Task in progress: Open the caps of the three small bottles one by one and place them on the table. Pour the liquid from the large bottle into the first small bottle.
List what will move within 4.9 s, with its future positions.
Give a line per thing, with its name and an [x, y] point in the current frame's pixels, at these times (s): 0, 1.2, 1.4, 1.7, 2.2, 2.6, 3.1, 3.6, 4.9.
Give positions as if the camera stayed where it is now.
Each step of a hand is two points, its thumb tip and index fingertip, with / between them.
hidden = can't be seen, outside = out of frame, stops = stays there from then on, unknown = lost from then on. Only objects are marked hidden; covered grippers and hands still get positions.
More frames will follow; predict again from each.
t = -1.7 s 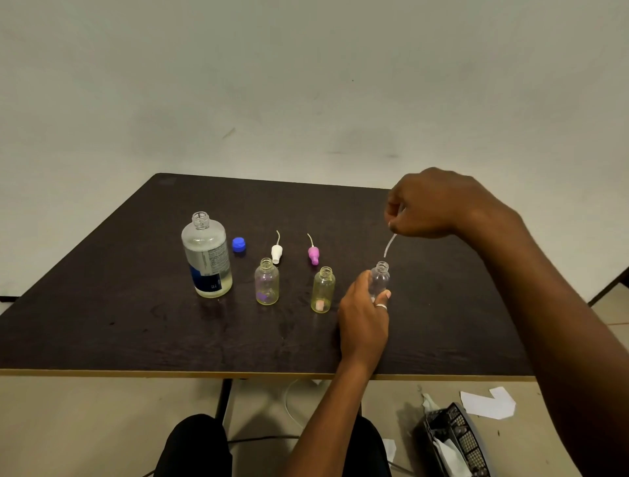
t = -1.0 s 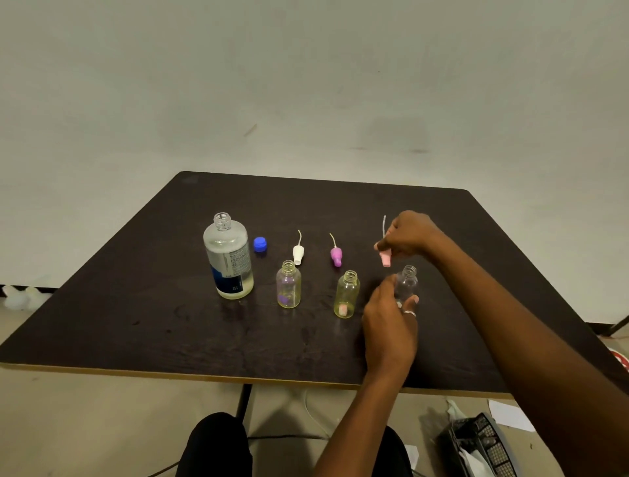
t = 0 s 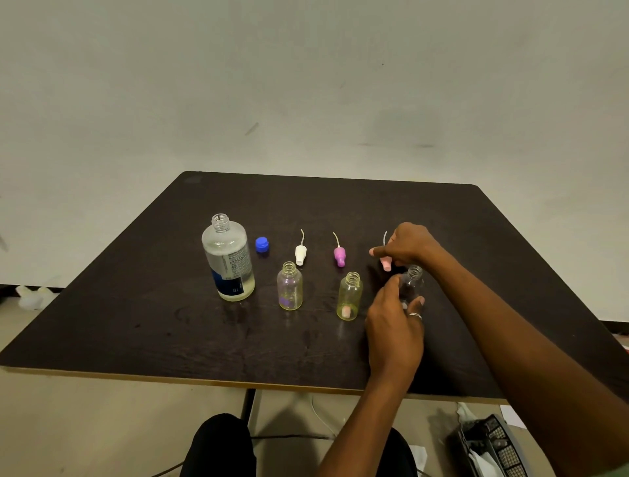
large clear bottle with blue label: [229, 260] [229, 260] [229, 260] [229, 260] [226, 260] [227, 243] [315, 178] [352, 225] [381, 333]
small clear bottle with purple mark: [290, 287] [290, 287] [290, 287] [290, 287] [290, 287] [290, 287] [287, 284] [273, 278] [280, 352]
left hand: [418, 296]/[405, 271] [425, 337]/[382, 296] [395, 356]/[368, 323] [289, 340]/[266, 315] [230, 316]/[194, 292] [228, 304]/[190, 283] [311, 300]/[282, 264] [298, 294]/[281, 263] [314, 379]/[295, 311]
right hand: [371, 250]/[392, 256] [389, 210]/[409, 234] [349, 217]/[361, 229] [235, 262]/[262, 227] [200, 273]/[243, 238] [201, 245]/[244, 217] [278, 178]/[322, 131] [317, 232]/[355, 174] [349, 382]/[376, 278]

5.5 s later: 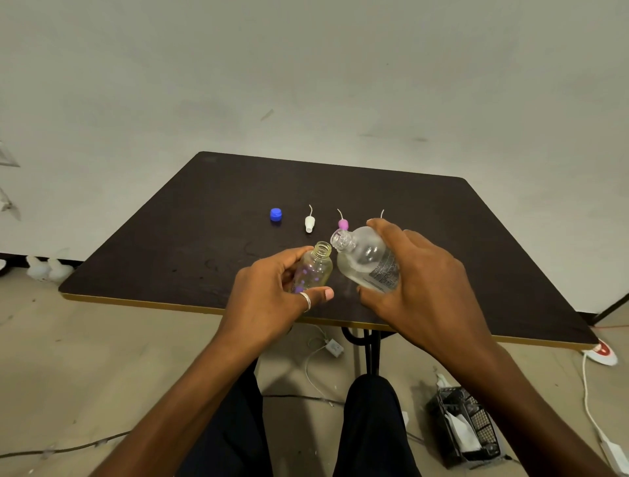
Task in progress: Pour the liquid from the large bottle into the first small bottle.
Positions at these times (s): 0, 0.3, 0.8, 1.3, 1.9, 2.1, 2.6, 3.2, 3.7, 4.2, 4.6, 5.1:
small clear bottle with purple mark: [313, 269] [312, 278] [311, 279] [311, 282] [309, 284] stops
left hand: [332, 292]/[320, 246] [330, 296]/[320, 252] [330, 296]/[318, 253] [329, 298]/[319, 252] [330, 300]/[322, 259] stops
right hand: [352, 291]/[370, 222] [348, 295]/[367, 226] [350, 294]/[369, 226] [358, 297]/[371, 228] [366, 299]/[373, 228] [365, 296]/[372, 228] [368, 295]/[372, 228] stops

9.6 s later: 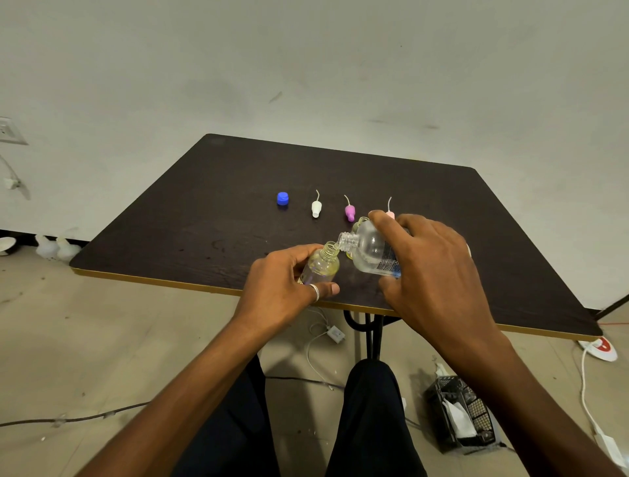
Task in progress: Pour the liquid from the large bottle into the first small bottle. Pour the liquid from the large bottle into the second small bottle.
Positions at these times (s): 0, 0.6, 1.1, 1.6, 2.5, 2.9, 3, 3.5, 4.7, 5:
large clear bottle with blue label: [385, 250] [386, 249] [387, 249] [387, 249] [381, 249] [397, 249] [397, 250] [404, 249] [413, 245] [414, 243]
small clear bottle with purple mark: [320, 267] [322, 267] [324, 269] [326, 270] [324, 260] [311, 228] [310, 223] stops
left hand: [338, 287]/[331, 245] [340, 289]/[333, 251] [343, 289]/[334, 254] [346, 289]/[336, 255] [344, 279]/[332, 242] [325, 244]/[316, 218] [322, 239]/[314, 214] [319, 237]/[307, 215] [367, 251]/[351, 218] [365, 247]/[356, 229]
right hand: [382, 278]/[382, 214] [379, 278]/[380, 213] [380, 280]/[382, 214] [380, 276]/[380, 211] [363, 276]/[377, 217] [372, 257]/[397, 207] [374, 257]/[399, 211] [382, 252]/[409, 212] [389, 247]/[420, 206] [389, 246]/[422, 204]

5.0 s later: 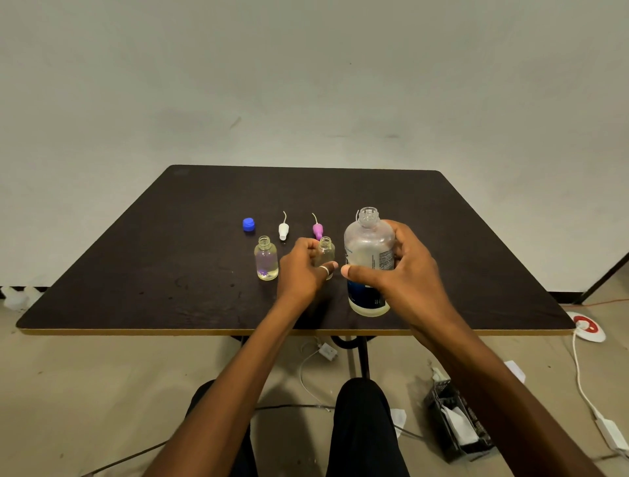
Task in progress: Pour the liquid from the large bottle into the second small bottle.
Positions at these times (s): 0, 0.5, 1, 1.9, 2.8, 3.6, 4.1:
large clear bottle with blue label: [370, 264] [359, 261] [348, 261] [351, 260] [358, 255] stops
small yellowish clear bottle: [325, 258] [296, 273] [287, 282] [289, 286] [290, 290] stops
left hand: [332, 266]/[321, 249] [309, 285]/[298, 248] [303, 298]/[296, 252] [304, 303]/[296, 259] stops
right hand: [344, 269]/[373, 223] [333, 281]/[354, 224] [332, 288]/[345, 217] [344, 291]/[345, 226] [351, 288]/[345, 225] [354, 283]/[343, 224] [355, 284]/[343, 225]

